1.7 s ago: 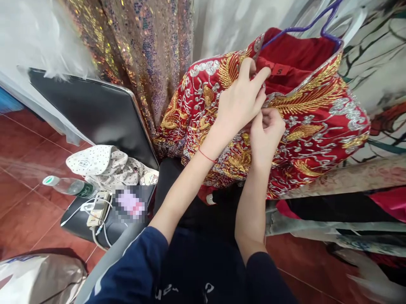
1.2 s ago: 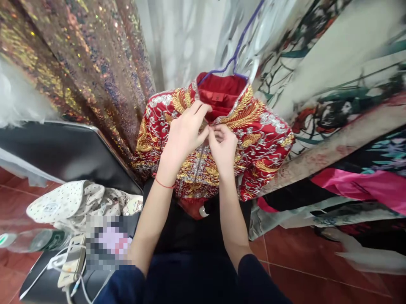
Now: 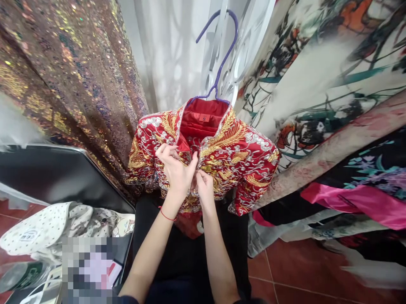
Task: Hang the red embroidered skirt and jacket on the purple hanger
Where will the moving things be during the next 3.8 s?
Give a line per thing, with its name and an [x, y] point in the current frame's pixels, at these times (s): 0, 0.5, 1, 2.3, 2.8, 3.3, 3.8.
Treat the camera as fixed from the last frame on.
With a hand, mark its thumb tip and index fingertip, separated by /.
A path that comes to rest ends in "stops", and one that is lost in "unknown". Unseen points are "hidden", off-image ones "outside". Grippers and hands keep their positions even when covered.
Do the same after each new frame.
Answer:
red and gold embroidered jacket: [203, 156] [204, 155] [206, 159] [202, 157] [202, 157] [212, 150] [211, 156]
left hand: [193, 152]/[175, 146] [187, 167]/[183, 171] [168, 169]/[167, 176] [168, 160]/[159, 154] [165, 151]/[157, 146] [151, 141]/[152, 141] [131, 115]/[132, 113]
right hand: [193, 171]/[192, 179] [191, 184]/[190, 191] [185, 195]/[186, 197] [189, 191]/[185, 195] [201, 176]/[196, 179] [216, 128]/[233, 116] [222, 129]/[232, 126]

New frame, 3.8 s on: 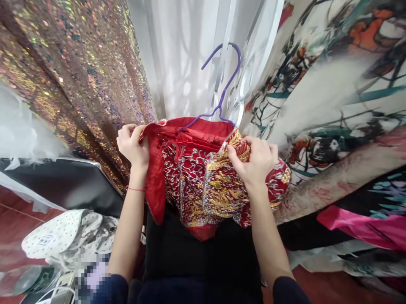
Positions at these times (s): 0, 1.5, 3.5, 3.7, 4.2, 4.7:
red and gold embroidered jacket: [219, 173] [231, 179] hidden [268, 297] [239, 260] [207, 257]
left hand: [144, 132]/[145, 130] [179, 142]/[173, 148] [179, 145]/[178, 144] [209, 222]/[213, 208] [213, 214]/[211, 208] [166, 231]/[166, 230]

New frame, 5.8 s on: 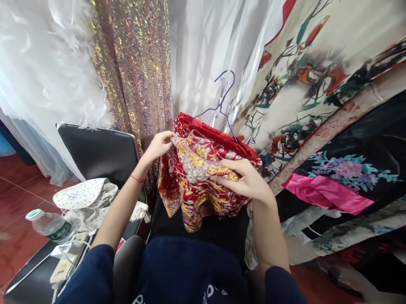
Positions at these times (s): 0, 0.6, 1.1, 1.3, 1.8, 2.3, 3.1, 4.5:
red and gold embroidered jacket: [200, 177] [174, 168] [152, 148] [138, 140] [95, 151] [98, 145] [107, 148] [107, 148]
red embroidered skirt: [219, 145] [219, 145] [219, 145] [219, 145] [219, 145] [219, 145] [212, 170] [216, 177]
left hand: [175, 143]/[178, 141] [160, 121]/[168, 125] [135, 120]/[128, 124] [110, 115]/[104, 119] [62, 152]/[71, 149] [139, 166]/[133, 161] [192, 130]/[187, 136] [194, 138]/[189, 138]
right hand: [211, 176]/[213, 176] [176, 131]/[183, 116] [157, 127]/[150, 117] [143, 124]/[132, 114] [103, 176]/[103, 177] [156, 186]/[151, 185] [189, 152]/[192, 157] [212, 175]/[212, 179]

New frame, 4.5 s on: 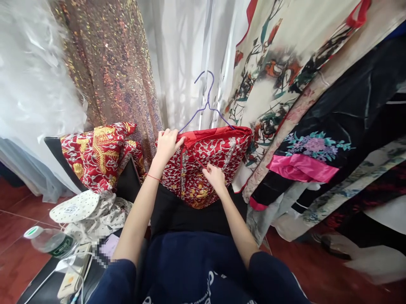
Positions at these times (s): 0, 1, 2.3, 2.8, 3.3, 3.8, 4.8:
right hand: [205, 170]/[206, 174] [190, 152]/[192, 155] [205, 155]/[204, 165] [181, 145]/[182, 147] [182, 148]/[181, 154] [182, 151]/[184, 158] [178, 152]/[177, 153]

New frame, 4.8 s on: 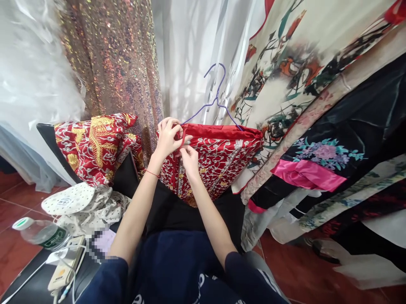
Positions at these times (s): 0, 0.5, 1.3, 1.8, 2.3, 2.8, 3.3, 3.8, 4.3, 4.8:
red embroidered skirt: [208, 162] [207, 161] [203, 162] [202, 163] [203, 164] [202, 162] [202, 163] [201, 167] [204, 177] [199, 190]
left hand: [189, 134]/[181, 136] [195, 136]/[179, 143] [192, 134]/[176, 140] [171, 134]/[167, 124] [167, 129]/[164, 118] [168, 118]/[165, 118] [163, 122]/[164, 128] [166, 125]/[167, 129] [173, 149]/[171, 148] [213, 188]/[211, 176]
right hand: [180, 148]/[178, 150] [183, 153]/[182, 156] [222, 141]/[225, 132] [252, 148]/[250, 145] [255, 154]/[251, 151] [254, 152]/[251, 150] [257, 146]/[253, 143] [257, 145]/[254, 144] [255, 165]/[254, 165] [225, 178]/[227, 181]

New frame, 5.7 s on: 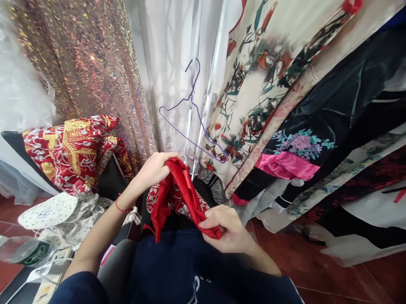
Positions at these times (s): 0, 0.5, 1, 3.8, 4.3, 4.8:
red embroidered skirt: [178, 198] [178, 186] [174, 172] [56, 162] [56, 165] [44, 172]
left hand: [168, 167]/[183, 165] [167, 153]/[177, 153] [160, 140]/[167, 137] [14, 161]/[16, 158] unknown
right hand: [202, 227]/[203, 233] [200, 218]/[192, 219] [204, 205]/[202, 192] [80, 149]/[61, 129] [71, 158]/[65, 130] [26, 171]/[19, 173]

